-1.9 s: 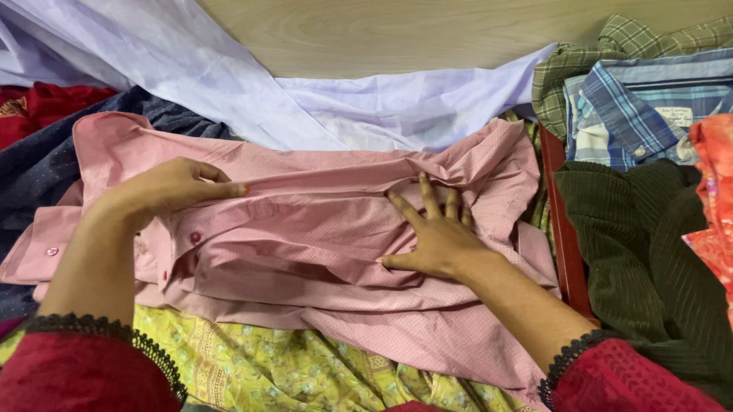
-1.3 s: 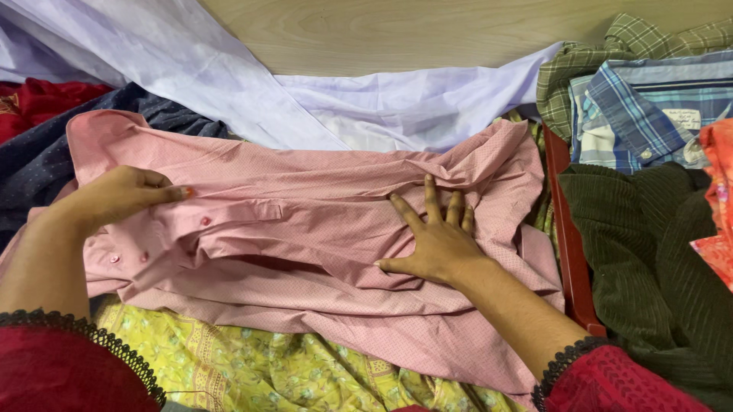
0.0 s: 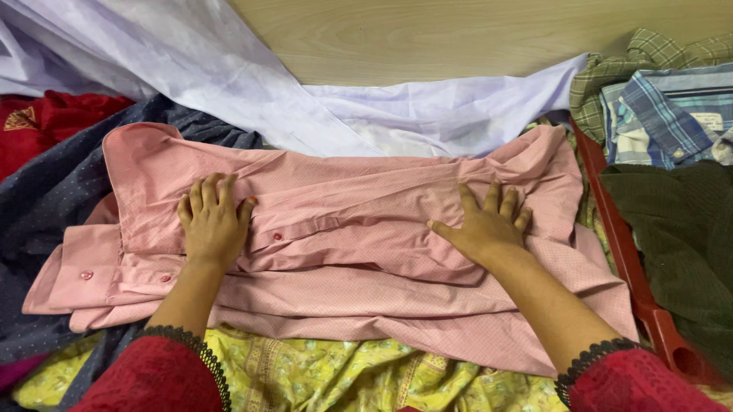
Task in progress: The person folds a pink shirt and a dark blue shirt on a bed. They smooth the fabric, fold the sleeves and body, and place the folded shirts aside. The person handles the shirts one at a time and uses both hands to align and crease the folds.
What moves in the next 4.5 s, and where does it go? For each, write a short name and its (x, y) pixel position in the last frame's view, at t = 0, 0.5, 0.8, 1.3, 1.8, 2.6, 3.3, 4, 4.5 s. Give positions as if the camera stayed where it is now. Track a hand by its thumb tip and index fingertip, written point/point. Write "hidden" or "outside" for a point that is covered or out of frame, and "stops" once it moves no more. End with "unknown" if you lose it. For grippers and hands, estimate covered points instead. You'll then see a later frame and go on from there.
pink collared shirt: (349, 244) (359, 242) (346, 243) (348, 243) (355, 245) (339, 240) (330, 237) (401, 241) (411, 247)
left hand: (253, 201)/(232, 173) (272, 247)/(259, 209) (201, 258)/(180, 228) (167, 299)/(178, 321) (184, 317)/(179, 305) (116, 210)/(145, 192) (95, 163)/(140, 143) (345, 210)/(346, 169) (320, 189)/(329, 169)
right hand: (432, 226)/(461, 184) (325, 248)/(339, 205) (325, 250)/(340, 205) (258, 272)/(263, 225) (256, 276)/(260, 230) (255, 275)/(261, 230) (253, 275)/(262, 227) (361, 174)/(349, 181) (364, 181)/(402, 150)

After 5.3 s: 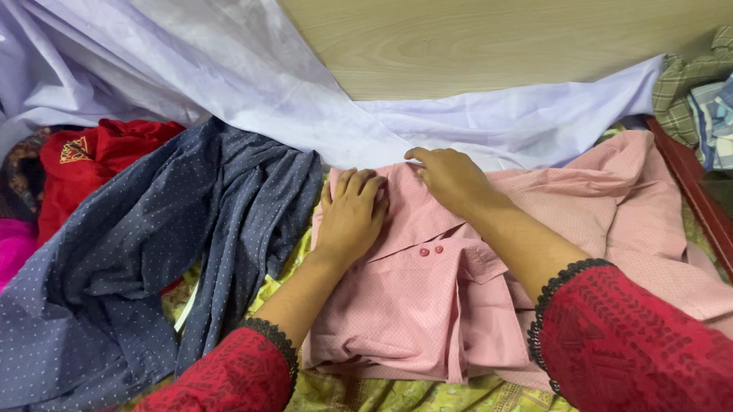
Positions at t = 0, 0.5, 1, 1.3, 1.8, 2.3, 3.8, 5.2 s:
pink collared shirt: (487, 269) (487, 270) (500, 273) (508, 272) (514, 271) (533, 278) (627, 299) (719, 272)
left hand: (385, 201)/(381, 180) (382, 203)/(377, 183) (364, 207)/(357, 183) (345, 245)/(320, 218) (327, 252)/(338, 249) (378, 238)/(377, 219) (582, 279)/(507, 248) (705, 204)/(731, 216)
right hand: (421, 175)/(412, 159) (468, 149)/(464, 155) (497, 197)/(491, 211) (504, 183)/(511, 168) (415, 269)/(436, 217) (463, 227)/(456, 204) (723, 295)/outside outside

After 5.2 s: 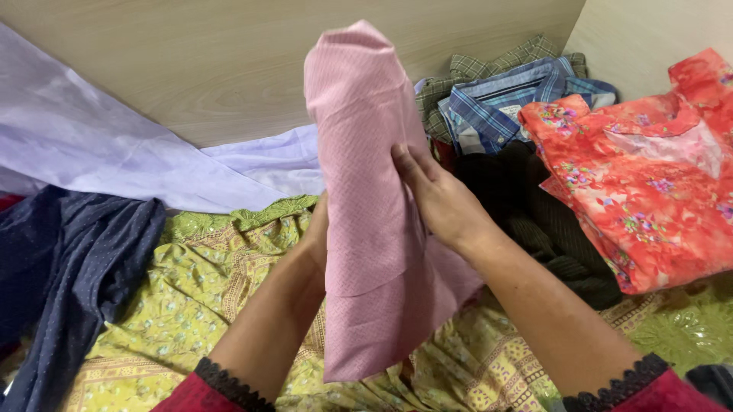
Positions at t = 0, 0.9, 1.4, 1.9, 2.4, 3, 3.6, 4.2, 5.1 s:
pink collared shirt: (372, 212) (342, 188) (343, 253) (348, 253) (352, 254) (351, 249) (366, 261) (361, 260) (434, 121)
left hand: (353, 172)/(387, 178) (391, 222)/(371, 175) (345, 263)/(340, 238) (251, 306)/(209, 290) (243, 263)/(236, 260) (234, 255)/(237, 242) (281, 278)/(271, 284) (305, 260)/(302, 261) (363, 108)/(353, 95)
right hand: (405, 149)/(402, 154) (355, 208)/(325, 216) (388, 226)/(368, 230) (418, 181)/(420, 179) (367, 197)/(371, 164) (371, 165)/(368, 172) (369, 202)/(386, 202) (375, 223)/(370, 217) (484, 83)/(461, 86)

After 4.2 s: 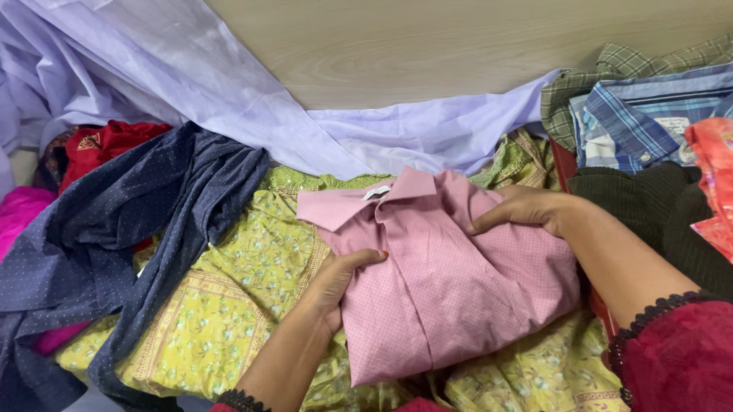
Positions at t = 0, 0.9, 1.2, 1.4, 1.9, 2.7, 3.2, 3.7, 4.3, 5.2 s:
pink collared shirt: (444, 269) (530, 140) (575, 78) outside (698, 64) (679, 80) (695, 68) (686, 66) (691, 54) (691, 54)
left hand: (384, 255)/(382, 251) (494, 94)/(485, 76) (565, 13)/outside outside outside (660, 72)/(616, 14) (709, 106)/(702, 49) (685, 117)/(674, 68) outside (455, 226)/(446, 190)
right hand: (471, 230)/(466, 218) (697, 83)/(648, 79) outside outside outside outside outside outside outside (526, 206)/(555, 158)

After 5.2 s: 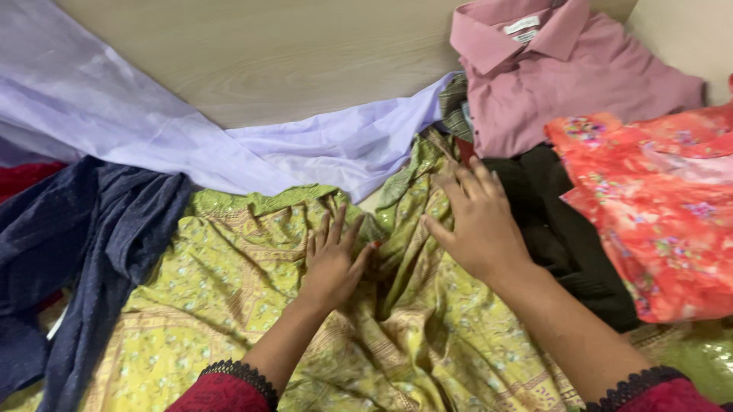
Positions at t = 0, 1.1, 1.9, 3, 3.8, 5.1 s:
dark blue dotted shirt: (74, 257) (74, 257) outside (19, 318) (38, 310) (50, 294)
left hand: (373, 246)/(361, 214) (164, 316)/(152, 291) (104, 253)/(100, 253) (137, 309)/(132, 280) (119, 316)/(136, 308) outside
right hand: (426, 220)/(441, 176) (341, 206)/(363, 175) (262, 299)/(274, 259) (212, 256)/(213, 252) (247, 218)/(264, 229) (294, 140)/(299, 127)

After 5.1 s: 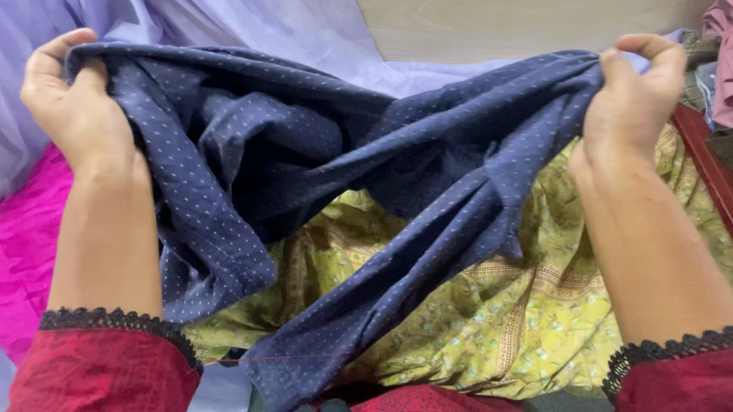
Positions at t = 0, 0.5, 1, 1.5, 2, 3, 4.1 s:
dark blue dotted shirt: (332, 172) (369, 207) (369, 215) (382, 254) (397, 249) (429, 240) (455, 290)
left hand: (98, 55)/(89, 40) (222, 145)/(197, 135) (218, 162)/(233, 126) (269, 194)/(266, 217) (312, 206)/(321, 210) (365, 230)/(340, 185) (397, 234)/(416, 226)
right hand: (606, 65)/(629, 49) (583, 197)/(604, 165) (525, 199)/(517, 191) (517, 192)/(546, 192) (464, 200)/(472, 174) (601, 251)/(649, 219) (550, 207)/(589, 124)

